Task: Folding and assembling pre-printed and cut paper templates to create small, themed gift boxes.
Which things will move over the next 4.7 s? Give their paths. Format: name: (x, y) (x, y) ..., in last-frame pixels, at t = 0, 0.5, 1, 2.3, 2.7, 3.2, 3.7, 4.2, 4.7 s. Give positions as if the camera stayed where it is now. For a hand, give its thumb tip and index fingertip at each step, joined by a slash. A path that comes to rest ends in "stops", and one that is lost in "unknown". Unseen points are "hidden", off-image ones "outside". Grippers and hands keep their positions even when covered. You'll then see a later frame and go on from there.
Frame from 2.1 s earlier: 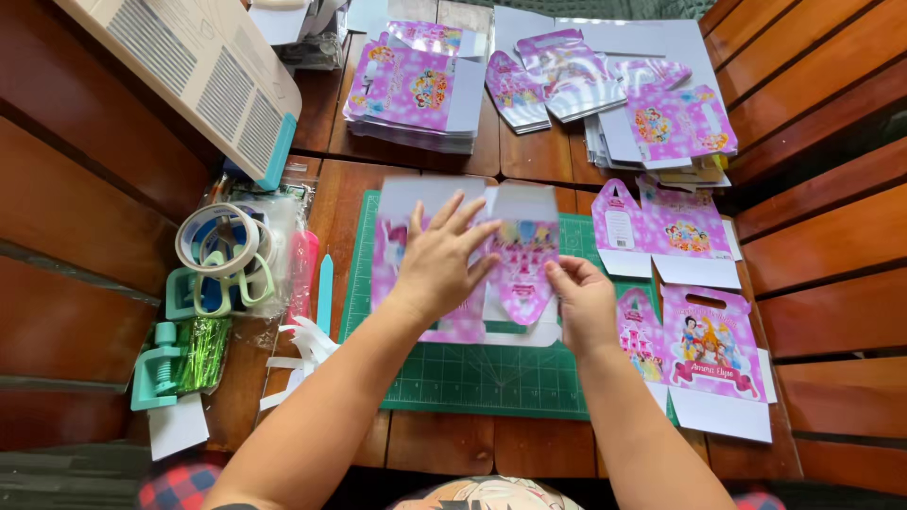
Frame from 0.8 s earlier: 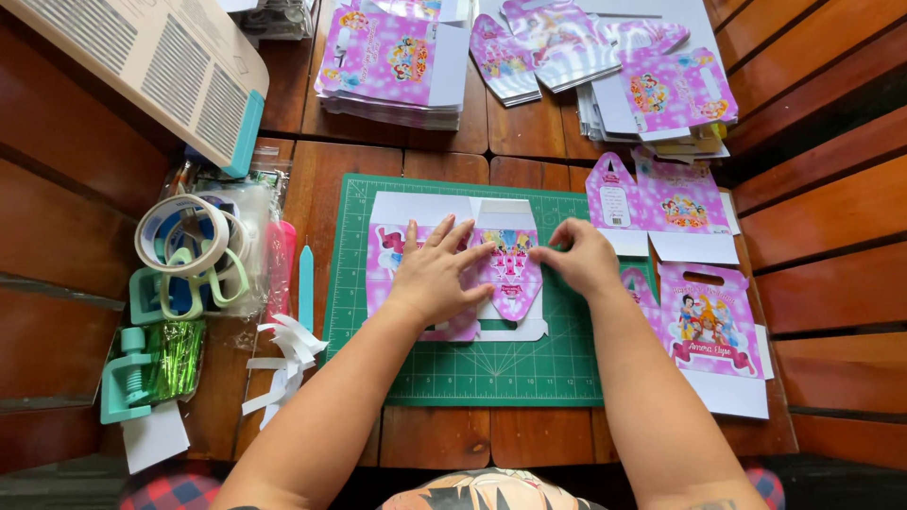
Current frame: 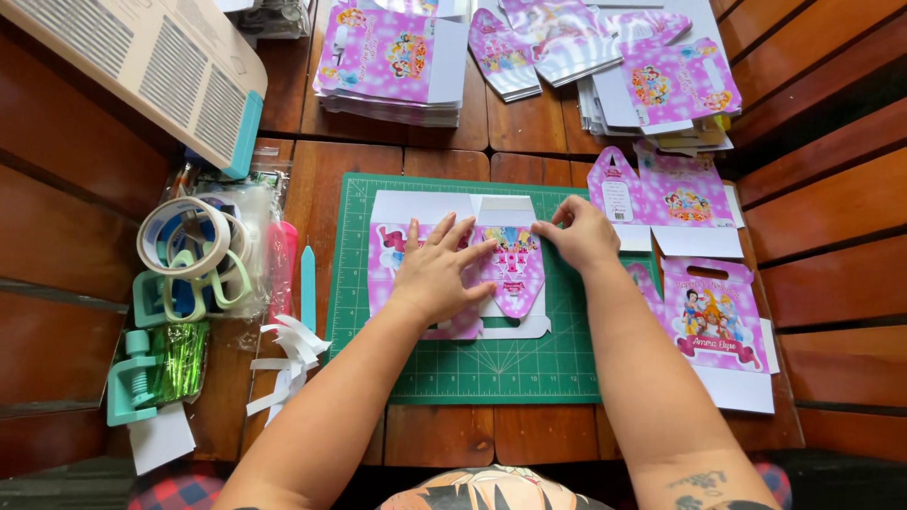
pink princess gift box, flattened: (459, 266) (460, 267) (459, 266) (463, 252) (466, 254) (462, 257) (464, 257) (495, 240) (451, 272)
left hand: (494, 286)/(496, 243) (496, 287)/(498, 244) (498, 286)/(498, 243) (404, 245)/(388, 213) (452, 260)/(415, 218) (437, 263)/(403, 222) (400, 231)/(381, 210) (421, 203)/(427, 201) (413, 220)/(397, 208)
right hand: (534, 231)/(555, 227) (538, 261)/(555, 237) (535, 224)/(552, 222) (535, 265)/(545, 239) (549, 253)/(555, 228) (476, 266)/(499, 238) (547, 237)/(550, 218) (556, 218)/(551, 189) (454, 274)/(445, 252)

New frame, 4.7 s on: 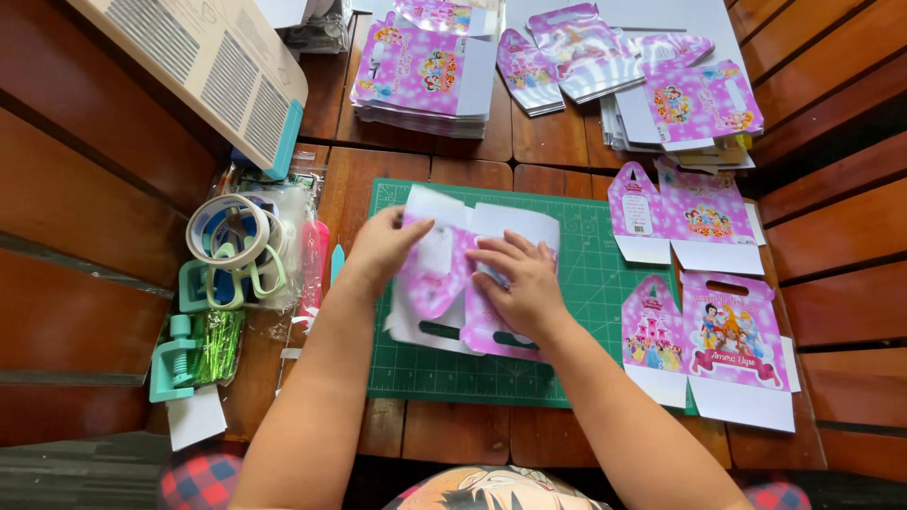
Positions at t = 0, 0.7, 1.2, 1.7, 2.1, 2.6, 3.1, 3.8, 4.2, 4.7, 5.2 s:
pink princess gift box, flattened: (471, 273) (473, 277) (472, 280) (471, 278) (476, 280) (480, 278) (511, 260) (504, 266) (503, 264) (524, 256) (602, 198)
left hand: (437, 222)/(421, 211) (446, 257)/(446, 222) (440, 260)/(440, 216) (443, 258)/(443, 219) (466, 264)/(473, 242) (590, 259)/(528, 213) (456, 240)/(455, 231) (456, 254)/(435, 228) (447, 247)/(437, 229) (446, 223)/(439, 199) (448, 228)/(446, 222)
right hand: (473, 275)/(466, 254) (451, 273)/(484, 257) (442, 260)/(478, 246) (451, 231)/(478, 230) (553, 271)/(580, 253) (597, 241)/(559, 218) (567, 241)/(569, 231) (481, 239)/(510, 238) (523, 215)/(532, 216) (616, 263)/(606, 260) (687, 238)/(693, 236)

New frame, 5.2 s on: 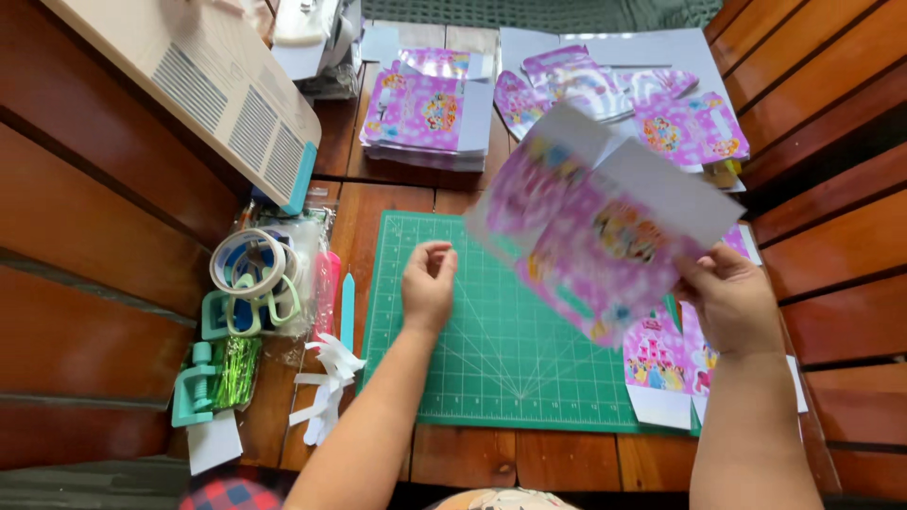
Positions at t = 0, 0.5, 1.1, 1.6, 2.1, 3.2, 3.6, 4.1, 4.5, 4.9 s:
pink princess gift box, flattened: (595, 224) (479, 74) (430, 97) (430, 107) stops
pink box template with castle and name banner: (690, 357) (690, 357) (690, 357) (690, 357) (729, 361) (538, 322) (525, 281) (530, 261) (543, 251) (545, 251)
left hand: (452, 255)/(450, 250) (472, 272)/(472, 268) (465, 272)/(465, 270) (474, 275)/(475, 270) (477, 279)/(477, 274) (479, 295)/(483, 281) (461, 259)/(464, 248) (464, 237)/(452, 219) (532, 302)/(519, 263) (530, 300)/(529, 267)
right hand: (679, 258)/(684, 257) (500, 118)/(515, 135) (445, 123)/(444, 140) (526, 261)/(530, 264) (629, 425)/(651, 368) (621, 339)/(627, 337) (576, 376)/(576, 348) (578, 323)/(586, 305) (572, 300)/(578, 275) (566, 302)/(570, 274)

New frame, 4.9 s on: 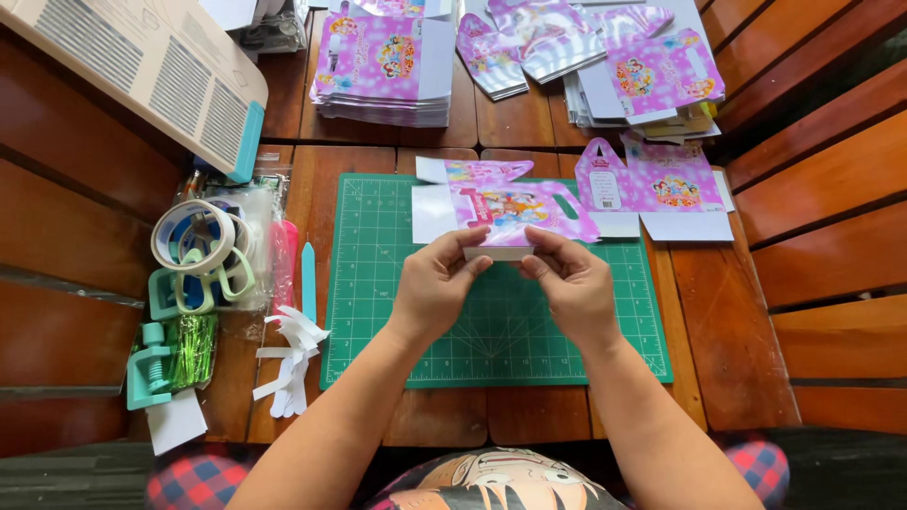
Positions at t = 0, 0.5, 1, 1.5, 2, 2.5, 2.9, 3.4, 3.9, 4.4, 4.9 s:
pink box template with castle and name banner: (496, 207) (499, 206) (473, 188) (467, 186) (467, 185) (464, 184) (466, 186) (490, 189) (477, 177) (472, 182) (479, 175)
white tape backing strip: hidden hidden hidden hidden hidden hidden (475, 226) (576, 200) (407, 272) hidden hidden
left hand: (488, 259)/(485, 225) (484, 232)/(491, 209) (436, 206)/(482, 189) (440, 208)/(487, 209) (442, 210)/(478, 222) (423, 210)/(467, 215) (421, 210)/(464, 214) (404, 201)/(458, 209) (465, 185)/(451, 181) (474, 192)/(459, 183) (450, 184)/(444, 183)
right hand: (526, 260)/(530, 230) (524, 251)/(539, 225) (490, 243)/(484, 226) (485, 241)/(474, 222) (484, 243)/(476, 226) (479, 225)/(470, 225) (477, 221)/(475, 216) (621, 189)/(610, 196) (461, 248)/(454, 258) (338, 284)/(327, 259) (586, 248)/(605, 217)

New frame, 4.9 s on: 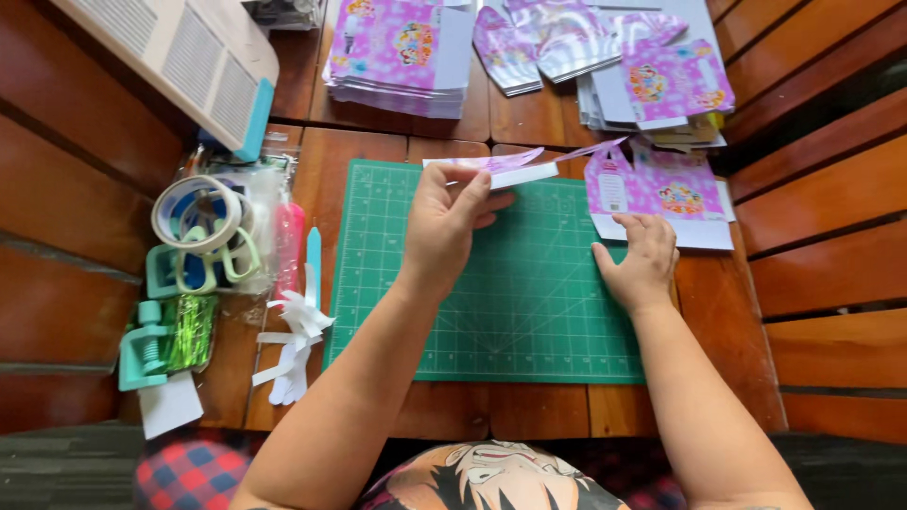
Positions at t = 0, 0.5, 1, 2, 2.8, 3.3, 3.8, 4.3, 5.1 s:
pink box template with barcode label: (659, 195) (666, 200) (610, 266) (550, 326) (521, 309) (516, 313) stops
left hand: (481, 174)/(472, 172) (477, 182)/(466, 181) (475, 179)/(465, 178) (455, 161)/(470, 172) (493, 229)/(481, 186) stops
right hand: (595, 248)/(616, 218) (621, 237)/(631, 214) (539, 293)/(553, 288) (561, 266)/(558, 202) (541, 236)/(555, 185) (536, 243)/(550, 199) stops

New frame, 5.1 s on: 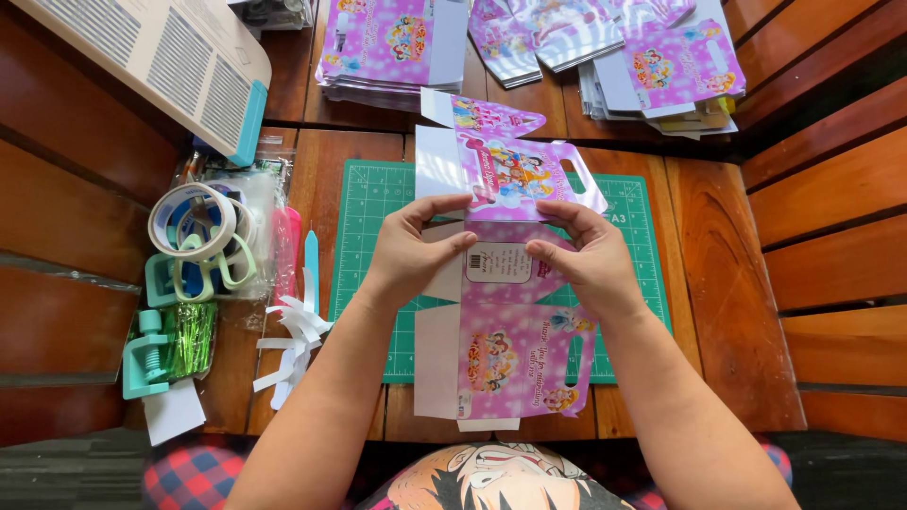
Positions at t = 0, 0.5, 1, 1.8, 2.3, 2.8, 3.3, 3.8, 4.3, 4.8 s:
pink box template with castle and name banner: (503, 163) (504, 166) (507, 170) (576, 283) (532, 332) stops
pink box template with barcode label: (503, 323) (504, 325) (507, 323) (514, 188) (487, 266) stops
left hand: (478, 237)/(470, 197) (478, 235)/(470, 196) (481, 237)/(469, 198) (526, 217)/(518, 184) (535, 270)/(543, 244) (535, 271)/(541, 241) (537, 271)/(542, 240) (535, 271)/(541, 240) (536, 270)/(541, 239) (470, 283)/(442, 218)
right hand: (527, 247)/(540, 202) (526, 247)/(540, 204) (529, 241)/(547, 206) (629, 196)/(634, 187) (560, 269)/(582, 253) (561, 227)/(581, 234) (562, 265)/(591, 259) (564, 269)/(585, 258) (566, 256)/(585, 252) (568, 241)/(583, 247)

